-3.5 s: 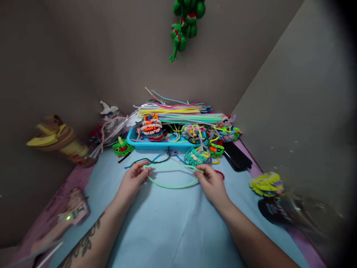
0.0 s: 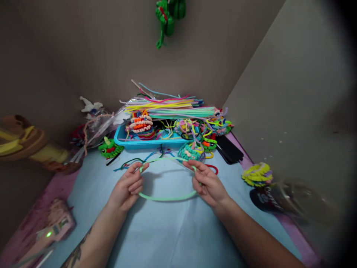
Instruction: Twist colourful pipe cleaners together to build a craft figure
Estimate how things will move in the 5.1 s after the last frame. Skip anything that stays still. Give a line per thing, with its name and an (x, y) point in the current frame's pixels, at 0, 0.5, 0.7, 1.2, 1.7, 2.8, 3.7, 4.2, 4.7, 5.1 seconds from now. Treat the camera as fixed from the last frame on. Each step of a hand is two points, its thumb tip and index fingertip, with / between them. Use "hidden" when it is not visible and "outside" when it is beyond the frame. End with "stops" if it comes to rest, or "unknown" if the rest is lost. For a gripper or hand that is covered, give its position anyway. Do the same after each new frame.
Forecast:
green pipe cleaner loop: (168, 199) (168, 207) (168, 211) (164, 221) (169, 221) (167, 189) (162, 215) (161, 218) stops
lilac pipe cleaner: hidden hidden hidden hidden hidden hidden hidden hidden (246, 108) (170, 130)
left hand: (141, 172)/(141, 165) (147, 179)/(150, 165) (149, 176)/(151, 166) (150, 186)/(155, 172) (149, 184)/(156, 172) (143, 173)/(140, 164) (147, 179)/(147, 174) (143, 179)/(145, 173) (139, 179)/(144, 176) (137, 174)/(139, 163)
right hand: (195, 172)/(190, 163) (193, 181)/(187, 159) (192, 182)/(187, 160) (193, 176)/(184, 162) (188, 171)/(187, 176) (196, 165)/(195, 170) (188, 150)/(186, 145) (179, 116)/(180, 114) (218, 106)/(215, 106) (187, 134)/(186, 135)

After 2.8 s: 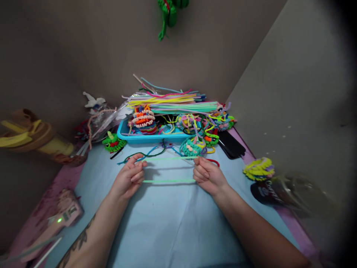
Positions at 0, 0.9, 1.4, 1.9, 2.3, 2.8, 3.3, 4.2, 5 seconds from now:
green pipe cleaner loop: (169, 182) (164, 206) (163, 209) stops
lilac pipe cleaner: hidden hidden hidden (249, 102) (172, 124) (148, 167) (157, 193) (145, 196) (145, 183)
yellow pipe cleaner: hidden hidden hidden hidden hidden hidden hidden (153, 102) (101, 119)
left hand: (145, 165)/(143, 157) (149, 172)/(149, 167) (145, 172)/(147, 166) (142, 171)/(147, 169) (140, 166)/(141, 156) (112, 157)/(117, 156) (127, 165)/(128, 156) (124, 164)/(124, 160) (111, 162)/(109, 158)
right hand: (197, 159)/(197, 163) (190, 144)/(188, 139) (181, 111)/(182, 109) (221, 100)/(218, 100) (189, 127)/(188, 129) (163, 162)/(164, 164) (158, 106)/(156, 106) (143, 107)/(144, 108) (106, 119)/(111, 118)

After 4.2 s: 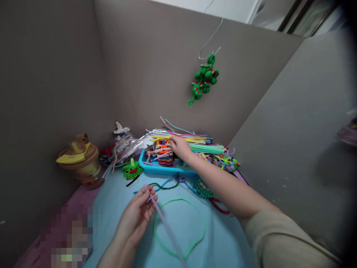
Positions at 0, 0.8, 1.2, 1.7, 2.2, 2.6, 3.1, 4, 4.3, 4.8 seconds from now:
lilac pipe cleaner: (170, 232) (171, 216) (151, 197) (179, 216) (178, 229) (178, 235) (175, 237) (174, 238) (176, 251) (177, 259)
yellow pipe cleaner: (177, 139) (143, 148) (154, 191) (167, 202) (175, 217) (180, 227) (175, 230) (177, 233) (179, 243) (179, 246)
lilac pipe cleaner: hidden hidden hidden hidden (166, 150) (143, 183) (177, 237) (176, 238) (178, 251) (178, 261)
pink pipe cleaner: hidden hidden hidden hidden hidden hidden hidden (214, 130) (186, 194) (188, 237)
left hand: (150, 192)/(151, 187) (140, 188)/(140, 184) (144, 187)/(144, 185) (143, 189)/(145, 185) (147, 191)/(148, 186) (145, 190)/(147, 186) (146, 191)/(149, 187) (149, 192)/(150, 187) (150, 192)/(153, 187) (155, 194)/(156, 188)
right hand: (169, 141)/(168, 142) (149, 149)/(149, 148) (158, 192)/(158, 192) (173, 163)/(173, 167) (173, 151)/(173, 153) (156, 196)/(159, 197) (185, 150)/(186, 152) (212, 130)/(212, 131) (186, 194)/(188, 196) (184, 237)/(187, 240)

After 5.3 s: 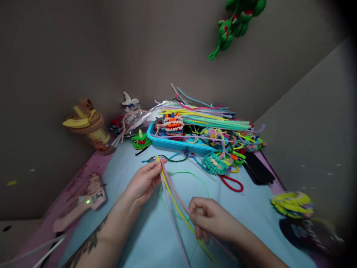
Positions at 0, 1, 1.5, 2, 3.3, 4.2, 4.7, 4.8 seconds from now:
lilac pipe cleaner: (173, 220) (124, 128) (198, 149) (211, 149) (215, 145) (221, 150) stops
yellow pipe cleaner: (182, 214) (126, 131) (198, 151) (156, 151) (164, 157) (221, 152) (201, 157) (196, 158)
lilac pipe cleaner: (175, 221) (124, 128) hidden hidden hidden hidden hidden hidden
pink pipe cleaner: (189, 211) (128, 129) (201, 148) (153, 157) (216, 144) (224, 147) stops
left hand: (165, 165)/(167, 161) (109, 105)/(116, 107) (210, 152)/(200, 160) (214, 152)/(210, 156) (216, 149)/(216, 151) (226, 153)/(218, 162) (222, 151)/(216, 155) (220, 152)/(216, 156)
right hand: (188, 217)/(190, 218) (199, 205)/(197, 205) (219, 150)/(212, 140) (220, 152)/(214, 153) (221, 146)/(218, 150) (226, 149)/(225, 149) (223, 145)/(222, 151) (221, 145)/(221, 151)

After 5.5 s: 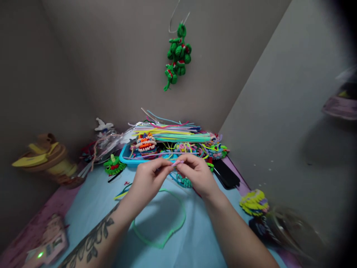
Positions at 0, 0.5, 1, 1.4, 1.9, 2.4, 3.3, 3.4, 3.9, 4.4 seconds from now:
lilac pipe cleaner: (175, 165) (175, 165) (174, 165) (173, 164) (173, 167) (166, 158) (137, 201) (136, 203) (135, 207) (135, 212)
yellow pipe cleaner: (124, 194) (125, 194) (125, 179) (125, 186) (124, 188) (176, 163) (174, 215) (180, 211) (185, 202) (178, 216)
lilac pipe cleaner: hidden hidden hidden hidden hidden hidden (178, 217) (185, 214) (191, 213) (185, 216)
pink pipe cleaner: (176, 164) (176, 162) (123, 185) (119, 197) (174, 166) (169, 159) (177, 211) (184, 210) (189, 208) (184, 212)
left hand: (173, 168)/(174, 169) (174, 168)/(175, 171) (170, 170)/(174, 169) (171, 171)/(175, 170) (175, 169)/(175, 175) (170, 164)/(170, 168) (167, 165)/(164, 163) (167, 164)/(163, 163) stops
right hand: (177, 165)/(174, 166) (175, 164)/(180, 163) (177, 164)/(169, 162) (174, 165)/(173, 165) (175, 167)/(174, 169) (162, 173)/(164, 169) (165, 173)/(166, 176) (164, 172)/(168, 175) (167, 168)/(170, 169) (164, 178)/(169, 177)

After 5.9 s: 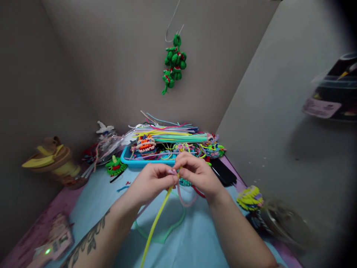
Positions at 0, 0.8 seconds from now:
yellow pipe cleaner: (156, 220) (159, 212)
pink pipe cleaner: (184, 204) (186, 194)
left hand: (180, 179)/(178, 184) (176, 172)/(175, 175)

